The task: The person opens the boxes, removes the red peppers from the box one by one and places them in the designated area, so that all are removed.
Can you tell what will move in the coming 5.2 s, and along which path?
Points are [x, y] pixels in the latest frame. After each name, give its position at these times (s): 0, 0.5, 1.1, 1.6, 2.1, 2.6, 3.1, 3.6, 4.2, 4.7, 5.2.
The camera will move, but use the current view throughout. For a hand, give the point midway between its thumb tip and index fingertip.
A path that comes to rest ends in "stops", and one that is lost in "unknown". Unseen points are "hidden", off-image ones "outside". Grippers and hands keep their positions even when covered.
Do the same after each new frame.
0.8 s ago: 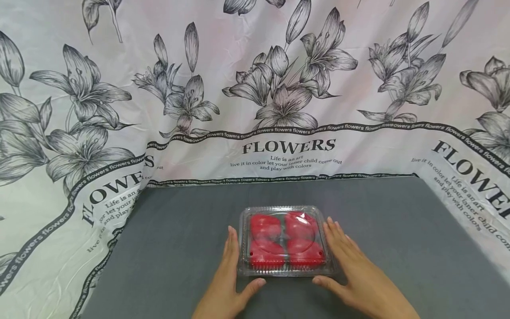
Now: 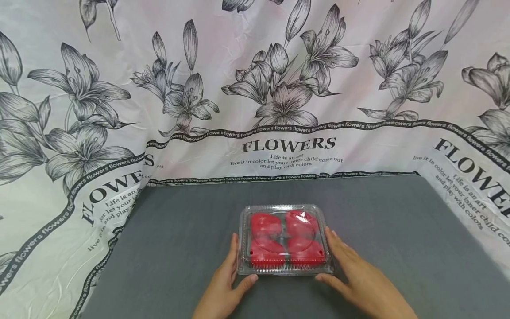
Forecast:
right hand: [323, 250] [324, 250] [324, 251] [324, 259] [325, 258] [325, 255] [328, 252] [331, 248] [335, 235] [338, 220] [339, 212]

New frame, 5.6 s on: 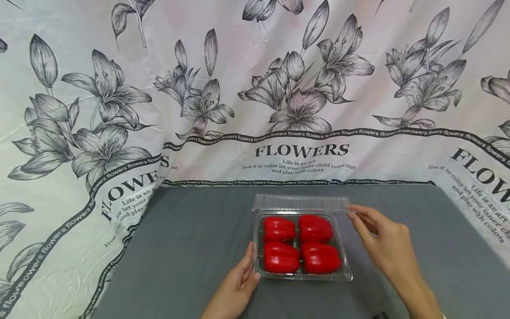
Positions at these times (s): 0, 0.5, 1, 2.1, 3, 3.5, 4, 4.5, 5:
clear plastic clamshell box: [300, 237] [300, 234] [299, 232] [299, 227] stops
right hand: [351, 213] [350, 205] [347, 199] [341, 194] [337, 192] [335, 192] [333, 192] [332, 195] [330, 201]

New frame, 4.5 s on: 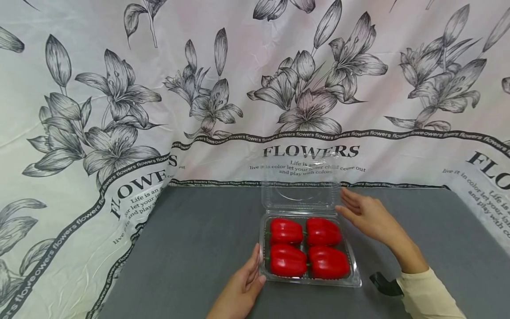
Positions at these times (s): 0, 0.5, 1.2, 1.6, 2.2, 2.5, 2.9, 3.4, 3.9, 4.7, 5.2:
right hand: [341, 198] [339, 203] [338, 209] [338, 210] [333, 220] [330, 229] [329, 244] [331, 257] [331, 262] [329, 265] [327, 265]

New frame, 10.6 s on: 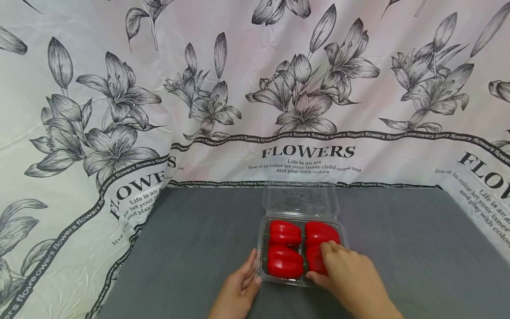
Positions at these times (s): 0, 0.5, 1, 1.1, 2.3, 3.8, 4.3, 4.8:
red bell pepper: [325, 260] [328, 258] [332, 256] [334, 256] [364, 225] [363, 214] stops
right hand: [320, 267] [324, 265] [328, 260] [329, 259] [363, 223] [362, 211] stops

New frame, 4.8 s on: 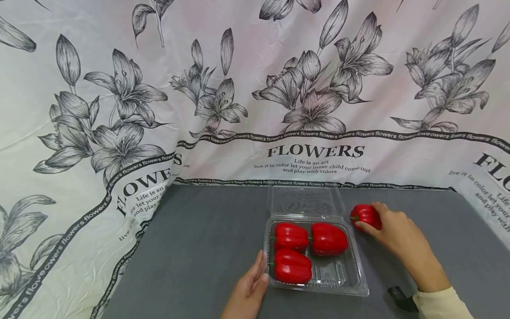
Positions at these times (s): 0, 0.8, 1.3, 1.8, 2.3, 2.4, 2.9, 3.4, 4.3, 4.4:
right hand: [367, 215] [369, 214] [353, 216] [326, 239] [308, 263] [304, 265] [298, 270] [292, 270] stops

